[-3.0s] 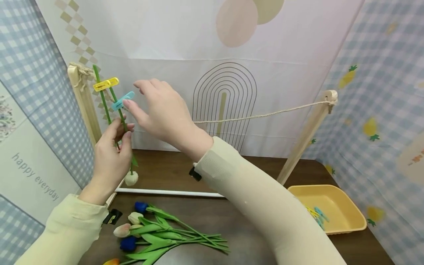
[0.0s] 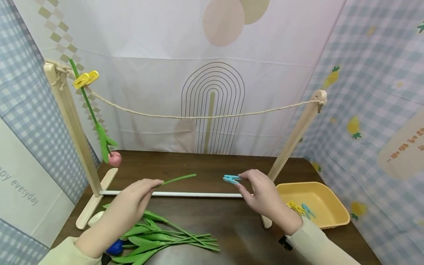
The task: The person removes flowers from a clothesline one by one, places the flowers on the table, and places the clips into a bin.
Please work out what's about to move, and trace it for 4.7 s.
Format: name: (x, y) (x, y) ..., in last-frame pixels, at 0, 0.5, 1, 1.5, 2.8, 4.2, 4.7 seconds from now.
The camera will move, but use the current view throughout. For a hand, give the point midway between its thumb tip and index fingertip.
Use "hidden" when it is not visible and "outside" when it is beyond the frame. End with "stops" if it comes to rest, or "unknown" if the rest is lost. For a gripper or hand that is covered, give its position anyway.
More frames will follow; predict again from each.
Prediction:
white tulip: (139, 193) (125, 218) (131, 241) (134, 247) (132, 250) (113, 257) hidden
blue clothespin: (232, 180) (260, 192) (287, 203) (296, 203) (316, 201) (322, 217) (322, 217)
left hand: (160, 187) (170, 216) (182, 231) (188, 245) (187, 250) (182, 231) unknown
right hand: (239, 181) (266, 195) (292, 206) (303, 206) (319, 202) (285, 197) unknown

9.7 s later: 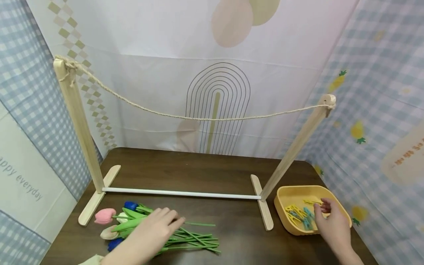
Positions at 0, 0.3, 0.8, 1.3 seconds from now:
pink tulip: (140, 218) (151, 229) (159, 236) hidden
left hand: (182, 221) (189, 238) (194, 254) unknown

